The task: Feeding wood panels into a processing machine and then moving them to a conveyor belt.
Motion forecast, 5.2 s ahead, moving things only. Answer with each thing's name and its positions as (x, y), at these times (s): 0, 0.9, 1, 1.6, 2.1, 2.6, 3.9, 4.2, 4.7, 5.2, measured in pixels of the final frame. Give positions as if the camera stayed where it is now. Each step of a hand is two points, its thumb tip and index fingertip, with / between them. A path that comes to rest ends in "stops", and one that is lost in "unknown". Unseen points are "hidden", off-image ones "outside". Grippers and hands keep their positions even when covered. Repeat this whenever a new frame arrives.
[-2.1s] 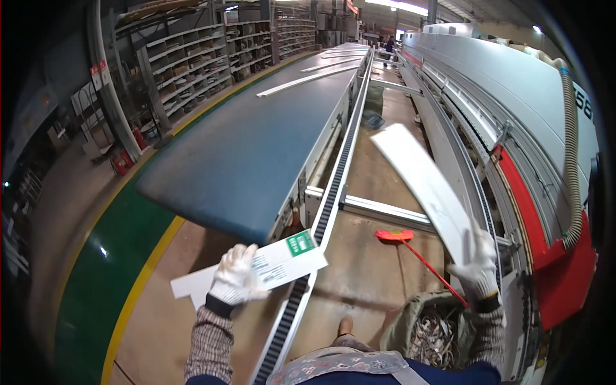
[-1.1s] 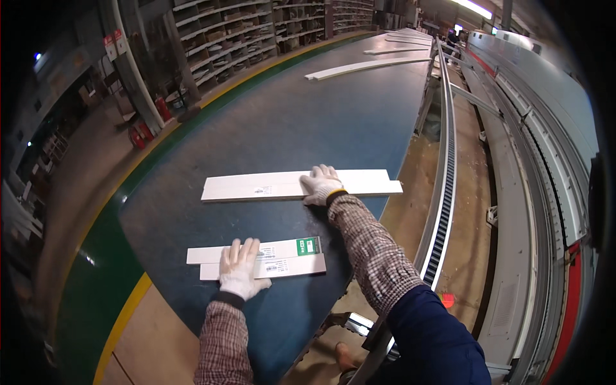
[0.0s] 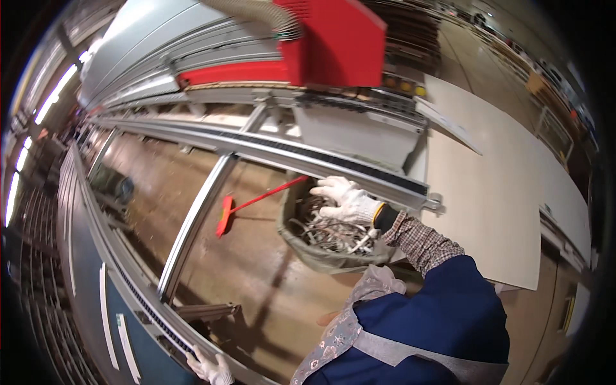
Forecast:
short white panel pair: (448, 125) (454, 127) (466, 139) (477, 164) (460, 182) (197, 273) (124, 322) stops
long white panel pair: hidden hidden (393, 101) (393, 101) (393, 101) (393, 101) (393, 101) (393, 101) (393, 101) (453, 135)
left hand: (218, 358)/(192, 346) (343, 326)/(326, 318) (348, 330)/(331, 323) (347, 299)/(335, 285) (295, 357)/(278, 353) (253, 375)/(238, 374) (250, 383)/(242, 383) (265, 378)/(241, 376) (261, 380)/(237, 380) (363, 326)/(346, 317)
right hand: (323, 214)/(315, 192) (449, 133)/(450, 128) (463, 147)/(466, 143) (460, 182)/(466, 159) (454, 188)/(452, 183) (248, 254)/(203, 234) (172, 358)/(158, 357) (228, 339)/(206, 328) (406, 228)/(399, 193) (479, 167)/(478, 133)

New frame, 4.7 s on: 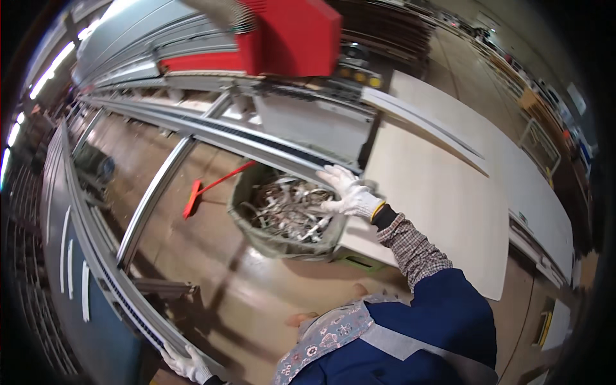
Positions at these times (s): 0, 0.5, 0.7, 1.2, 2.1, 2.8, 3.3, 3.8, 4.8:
long white panel pair: (428, 130) (421, 120) (405, 112) (421, 148) (112, 268) (97, 338) (90, 320) stops
left hand: (186, 348)/(164, 343) (283, 307)/(262, 294) (286, 301)/(265, 289) (289, 297)/(272, 288) (197, 340)/(182, 339) outside (209, 372)/(212, 378) (191, 336)/(165, 336) (290, 295)/(272, 282)
right hand: (325, 207)/(321, 172) (434, 157)/(434, 121) (434, 146)/(428, 112) (445, 182)/(443, 150) (153, 231)/(114, 228) (105, 334)/(93, 340) (115, 334)/(105, 341) (137, 296)/(116, 289) (438, 174)/(445, 148)

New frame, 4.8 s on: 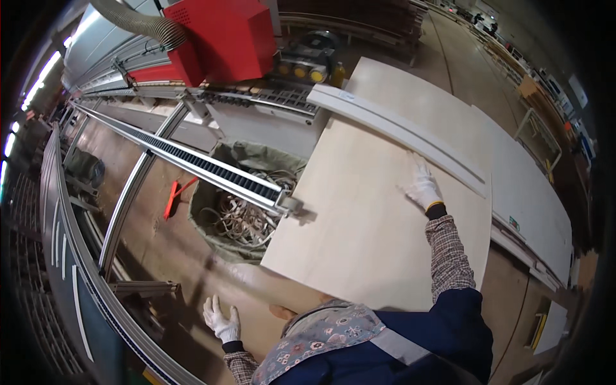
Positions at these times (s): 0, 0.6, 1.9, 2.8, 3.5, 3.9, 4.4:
long white panel pair: (404, 135) (393, 146) (326, 178) (81, 289) (99, 340) (73, 304) (73, 304)
left hand: (232, 309)/(215, 296) (247, 300)/(234, 287) (202, 323)/(186, 315) (159, 373)/(154, 377) outside (183, 384)/outside (152, 349)/(135, 343)
right hand: (400, 184)/(411, 152) (406, 156)/(412, 144) (382, 231)/(382, 180) (83, 289)/(67, 292) (104, 338)/(97, 341) (111, 343)/(106, 352) (125, 299)/(111, 287)

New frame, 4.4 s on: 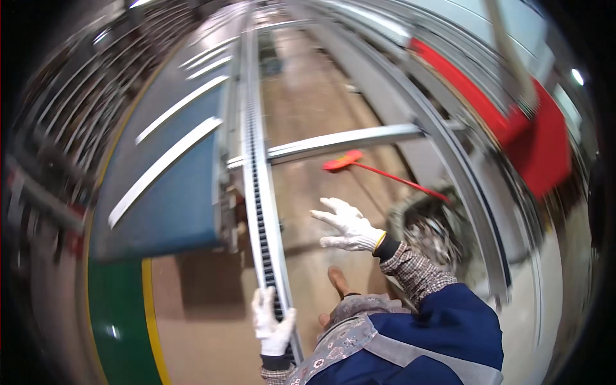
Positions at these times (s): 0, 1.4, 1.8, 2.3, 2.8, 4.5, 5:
long white panel pair: hidden (540, 302) (532, 323) (528, 328) (522, 320) (165, 181) (165, 152)
left hand: (291, 312)/(271, 290) (439, 313)/(451, 300) (439, 320)/(451, 302) (440, 327)/(447, 312) (404, 329)/(402, 315) (255, 348)/(245, 361) (295, 298)/(265, 276)
right hand: (324, 243)/(314, 212) (533, 309)/(539, 304) (519, 342)/(529, 335) (505, 349)/(528, 330) (499, 348)/(514, 328) (182, 187)/(165, 181) (265, 257)/(245, 240)

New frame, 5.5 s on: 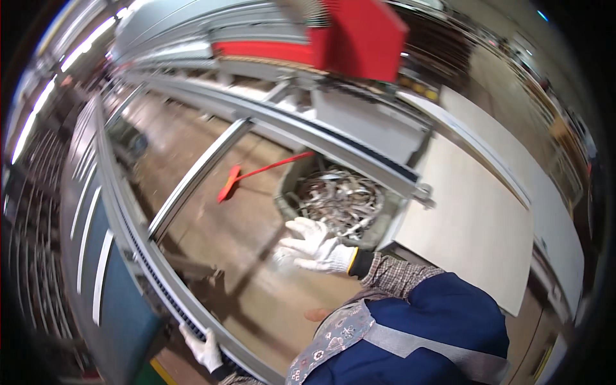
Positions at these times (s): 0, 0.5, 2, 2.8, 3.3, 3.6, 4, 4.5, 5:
long white panel pair: (467, 138) (467, 138) (502, 279) outside outside outside (106, 373) (90, 355) (104, 375)
left hand: (209, 334)/(181, 326) (335, 291)/(318, 274) (443, 326)/(446, 299) outside outside outside outside (125, 358)/(104, 346) (241, 368)/(227, 352)
right hand: (299, 265)/(284, 244) (470, 195)/(465, 185) (494, 250)/(500, 239) (403, 355)/(389, 343) outside outside (138, 366)/(138, 366) outside/(247, 384) outside

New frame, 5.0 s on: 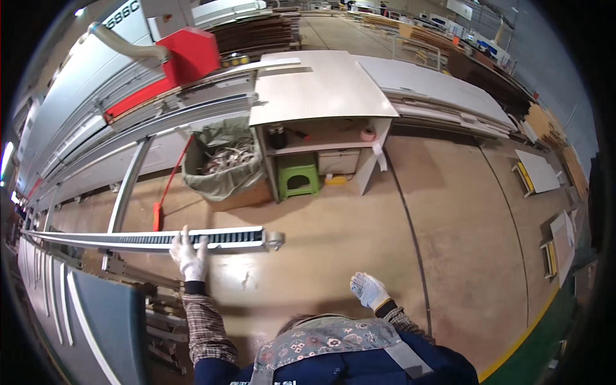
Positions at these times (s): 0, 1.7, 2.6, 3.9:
long narrow white strip pair: (252, 69) (252, 69) (327, 103) (326, 93)
left hand: (203, 241)/(185, 229) (255, 179)/(246, 179) (274, 161)/(266, 159) (323, 115)/(311, 100)
right hand: (357, 283)/(347, 281) (307, 76)/(302, 75) (351, 87)/(347, 89) (331, 86)/(328, 81)

